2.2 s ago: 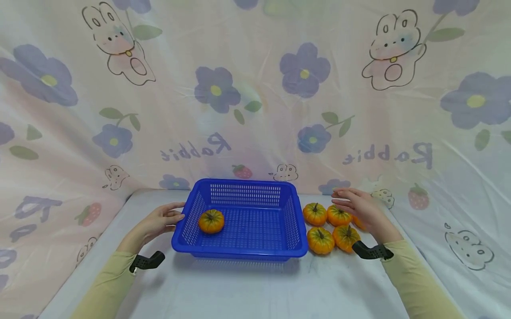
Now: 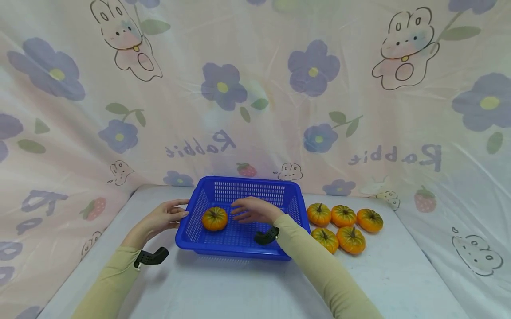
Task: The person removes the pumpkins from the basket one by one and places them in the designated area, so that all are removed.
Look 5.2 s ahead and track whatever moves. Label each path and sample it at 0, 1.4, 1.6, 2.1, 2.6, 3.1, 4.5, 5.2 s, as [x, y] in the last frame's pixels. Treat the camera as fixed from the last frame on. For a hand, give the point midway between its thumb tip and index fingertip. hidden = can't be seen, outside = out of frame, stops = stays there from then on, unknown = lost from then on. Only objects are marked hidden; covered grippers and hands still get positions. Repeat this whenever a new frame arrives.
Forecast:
small orange pumpkin: [215, 219] [215, 219] [215, 219] [214, 221] [212, 223] [212, 225] [212, 224] [217, 206]
right hand: [234, 207] [225, 210] [225, 210] [224, 214] [222, 220] [221, 221] [221, 218] [225, 203]

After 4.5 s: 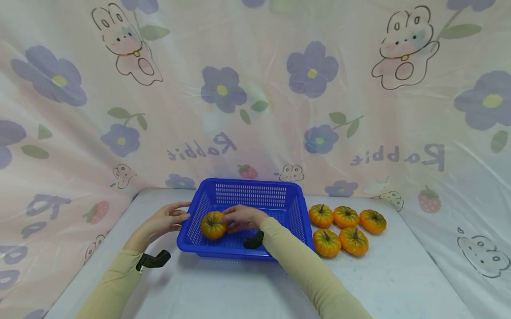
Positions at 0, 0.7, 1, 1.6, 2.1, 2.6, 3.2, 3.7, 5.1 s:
small orange pumpkin: [213, 226] [217, 209] [227, 198] [253, 192] [286, 196] [329, 199] [369, 214] [381, 230] [382, 246]
right hand: [222, 220] [226, 206] [236, 193] [263, 187] [296, 190] [344, 195] [383, 211] [399, 228] [400, 239]

